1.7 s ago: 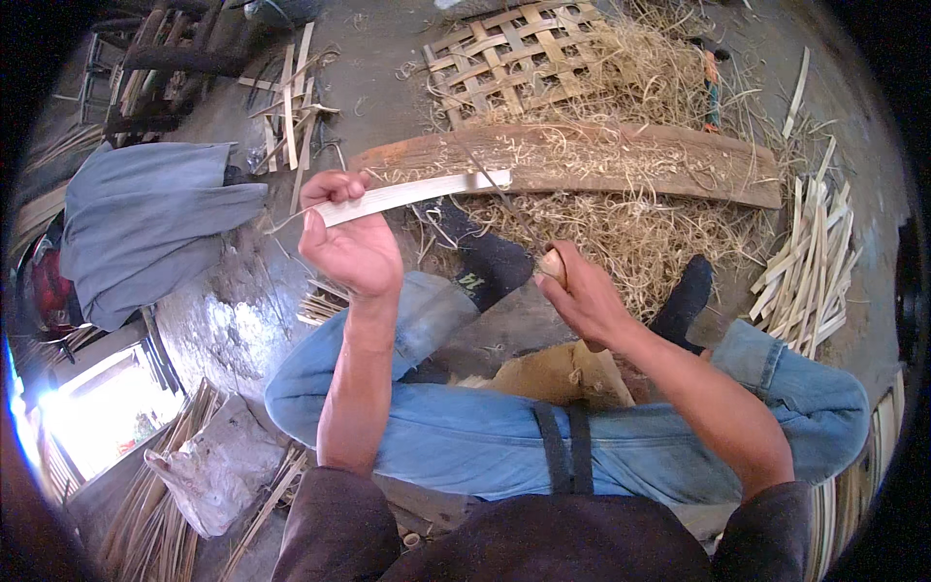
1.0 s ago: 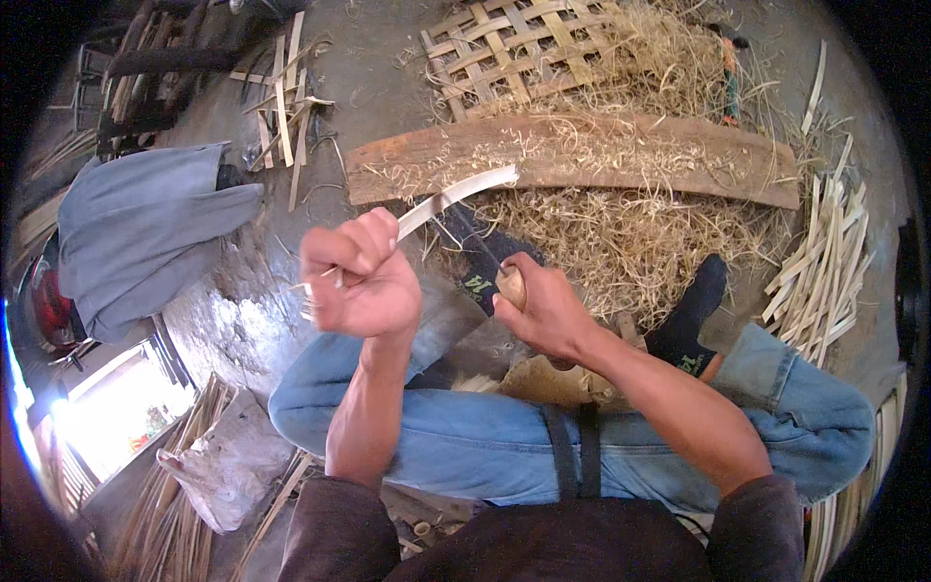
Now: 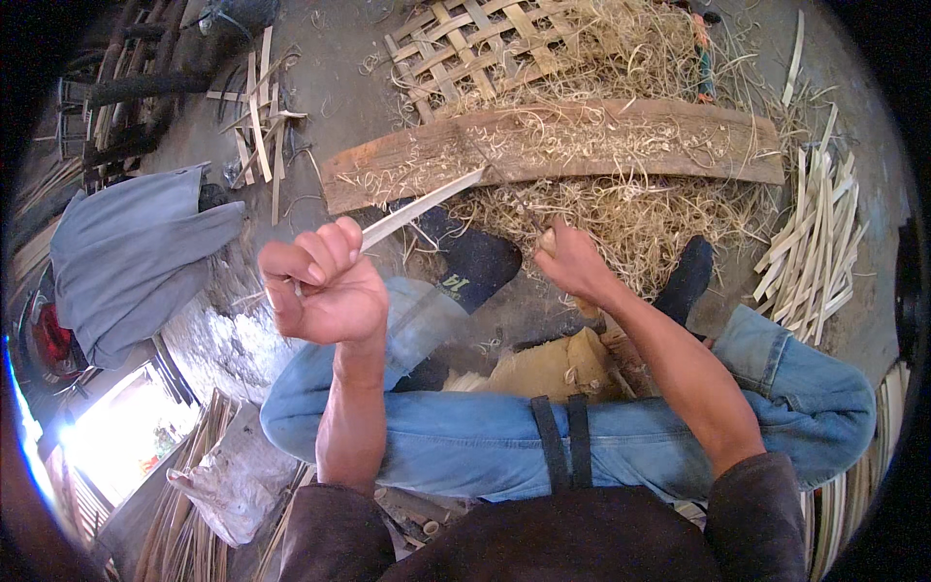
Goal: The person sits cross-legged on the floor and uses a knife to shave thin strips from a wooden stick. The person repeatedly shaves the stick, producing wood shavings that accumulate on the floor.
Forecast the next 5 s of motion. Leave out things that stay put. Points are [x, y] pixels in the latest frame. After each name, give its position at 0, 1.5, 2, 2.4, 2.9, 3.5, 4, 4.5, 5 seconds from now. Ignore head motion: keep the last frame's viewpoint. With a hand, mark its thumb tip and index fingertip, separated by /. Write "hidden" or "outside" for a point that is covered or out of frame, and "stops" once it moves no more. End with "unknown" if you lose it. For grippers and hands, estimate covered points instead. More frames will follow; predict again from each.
pale flat bamboo strip: [396, 221] [381, 211] [367, 212] [376, 211] [375, 215] [375, 216] [367, 209] stops
long knife with wooden handle: [529, 218] [515, 215] [401, 261] [394, 266] [420, 249] [487, 219] [497, 211] [505, 206] [478, 228]
left hand: [265, 286]/[308, 283] [257, 267]/[286, 265] [252, 256]/[266, 235] [261, 262]/[277, 256] [256, 261]/[272, 260] [253, 255]/[269, 258] [244, 247]/[262, 251] [243, 249]/[264, 247] [248, 269]/[282, 235]
right hand: [534, 251]/[546, 239] [531, 252]/[542, 234] [455, 314]/[461, 278] [439, 327]/[450, 291] [470, 298]/[478, 274] [507, 264]/[518, 248] [524, 256]/[536, 241] [532, 255]/[547, 246] [478, 288]/[497, 267]

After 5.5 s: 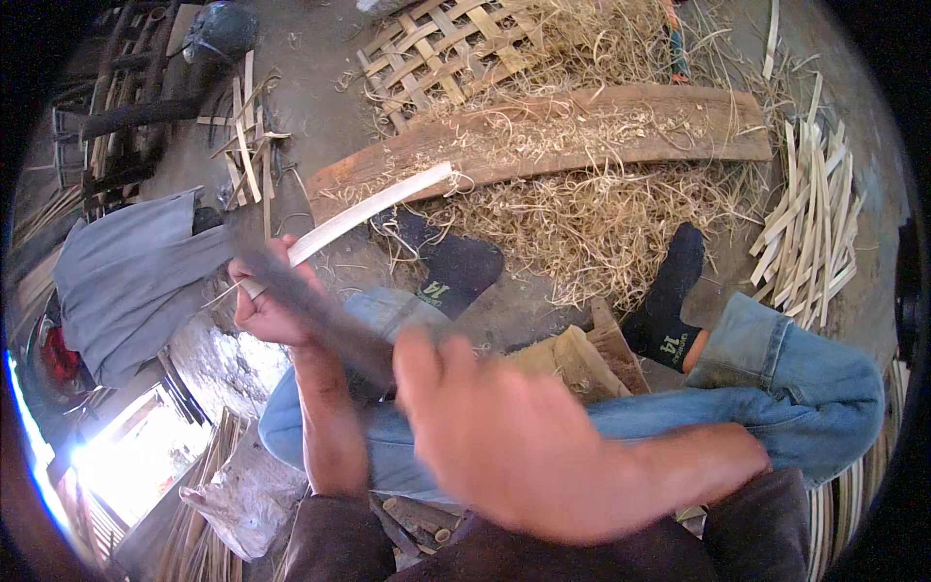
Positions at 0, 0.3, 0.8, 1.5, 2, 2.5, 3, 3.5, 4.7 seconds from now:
long knife with wooden handle: [342, 332] [445, 235] [442, 230] [479, 212] [493, 202] [345, 322] [397, 276] [471, 212] [456, 226]
left hand: [241, 290]/[255, 274] [238, 295]/[271, 296] [248, 293]/[278, 299] [247, 291]/[273, 297] [231, 292]/[252, 302] [243, 274]/[258, 283] [235, 281]/[259, 283] [230, 279]/[256, 279] [240, 275]/[251, 284]
right hand: [439, 381]/[435, 349] [469, 291]/[477, 267] [472, 278]/[485, 262] [500, 256]/[512, 239] [521, 248]/[533, 233] [400, 399]/[414, 359] [447, 313]/[459, 282] [506, 263]/[517, 247] [495, 288]/[503, 270]

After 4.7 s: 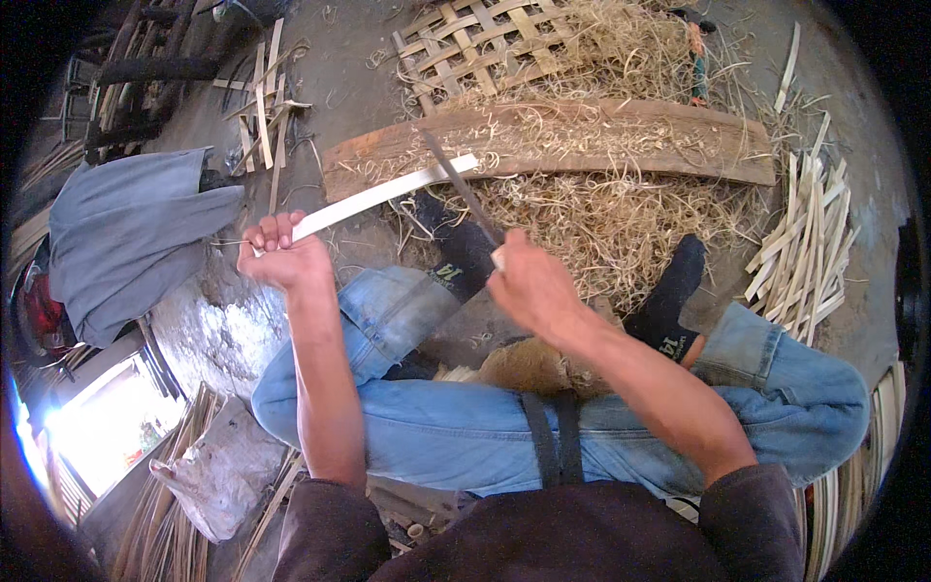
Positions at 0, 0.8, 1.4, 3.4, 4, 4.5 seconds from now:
pale flat bamboo strip: [367, 199] [389, 198] [382, 196] [381, 190] [472, 228] [418, 185]
long knife with wooden handle: [477, 210] [467, 217] [448, 224] [522, 191] [497, 110] [460, 171]
left hand: [248, 235]/[259, 245] [268, 245]/[290, 254] [264, 247]/[286, 259] [234, 247]/[244, 260] [473, 205]/[467, 199] [385, 165]/[405, 143]
right hand: [510, 274]/[518, 258] [482, 283]/[491, 257] [490, 272]/[503, 253] [494, 235]/[512, 226] [495, 187]/[507, 144] [469, 255]/[475, 218]

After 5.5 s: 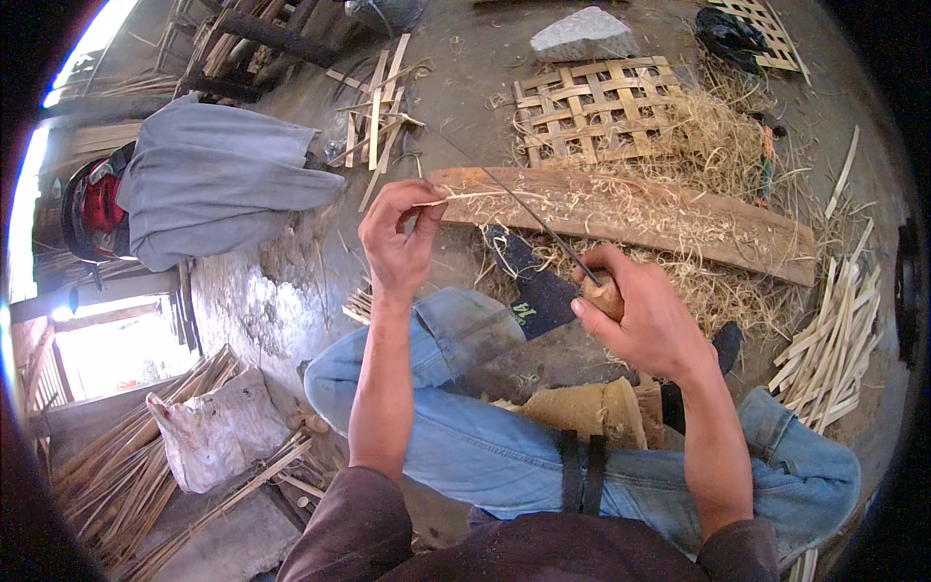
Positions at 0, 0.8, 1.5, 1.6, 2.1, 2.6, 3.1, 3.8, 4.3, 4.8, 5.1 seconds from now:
pale flat bamboo strip: [477, 194] [479, 192] [477, 199] [482, 197] [464, 198] [465, 191] [482, 198] [484, 217] [493, 226] [498, 221] [498, 215]
long knife with wooden handle: [560, 244] [578, 243] [556, 243] [564, 241] [553, 249] [561, 240] [564, 214] [568, 239] [553, 261] [548, 269] [484, 295]
left hand: [444, 201]/[433, 195] [447, 199]/[440, 193] [448, 205]/[438, 199] [453, 207]/[443, 199] [442, 200]/[431, 196] [426, 197]/[413, 187] [417, 187]/[402, 164] [398, 188]/[410, 192] [389, 200]/[402, 181] [395, 230]/[416, 220] [395, 237]/[408, 223]
right hand: [581, 306]/[590, 275] [593, 286]/[603, 261] [594, 294]/[599, 271] [592, 290]/[597, 269] [575, 291]/[584, 280] [577, 288]/[589, 277] [571, 293]/[588, 266] [581, 299]/[592, 275] [557, 322]/[576, 306] [545, 328]/[567, 305] [496, 352]/[512, 321]

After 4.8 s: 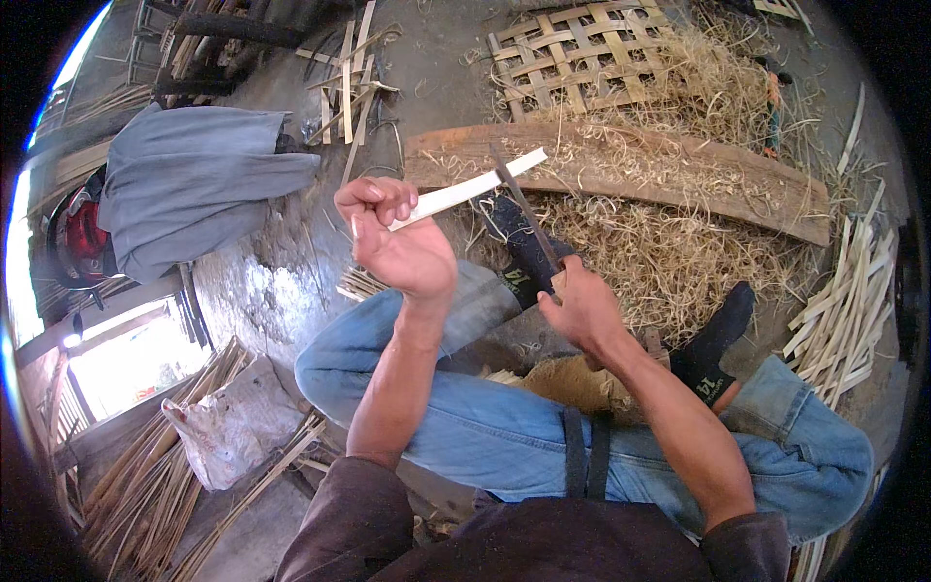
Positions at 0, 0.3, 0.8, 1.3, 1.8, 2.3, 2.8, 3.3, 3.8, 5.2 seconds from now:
pale flat bamboo strip: [465, 189] [464, 182] [461, 178] [463, 175] [455, 177] [467, 190] [448, 194] [440, 191] [441, 187] [459, 175]
long knife with wooden handle: [538, 233] [465, 270] [497, 230] [536, 207] [572, 201] [537, 224] [555, 216] [536, 233] [459, 263] [498, 225]
left hand: [349, 214]/[372, 199] [347, 224]/[364, 204] [344, 215]/[360, 207] [343, 201]/[348, 196] [319, 200]/[332, 196] [368, 200]/[345, 162] [344, 223]/[330, 190] [347, 221]/[325, 185] [343, 209]/[310, 187] [342, 212]/[336, 205]
right hand: [540, 298]/[562, 270] [483, 331]/[500, 295] [512, 297]/[524, 273] [551, 255]/[565, 249] [576, 246]/[593, 242] [548, 300]/[571, 282] [563, 289]/[590, 258] [534, 291]/[555, 269] [476, 313]/[493, 285] [525, 261]/[528, 243]

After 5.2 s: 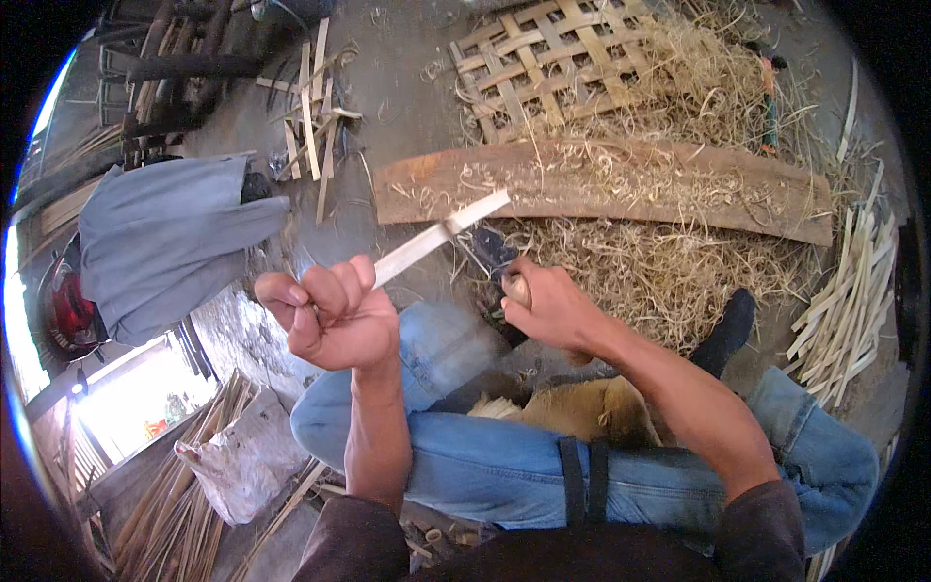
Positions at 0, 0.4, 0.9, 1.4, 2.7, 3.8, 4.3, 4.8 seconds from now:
long knife with wooden handle: [480, 262] [512, 232] [540, 234] [563, 228] [474, 302] [483, 276] [531, 253] [548, 243]
left hand: [302, 308]/[296, 296] [300, 309]/[300, 296] [299, 309]/[299, 293] [282, 314]/[283, 301] [301, 286]/[290, 277] [302, 293]/[294, 286] [295, 284]/[289, 281] [287, 267]/[288, 273]
right hand: [512, 300]/[515, 277] [532, 287]/[541, 269] [558, 282]/[569, 270] [588, 281]/[602, 263] [491, 364]/[514, 342] [513, 340]/[527, 317] [556, 308]/[568, 290] [572, 297]/[587, 282]

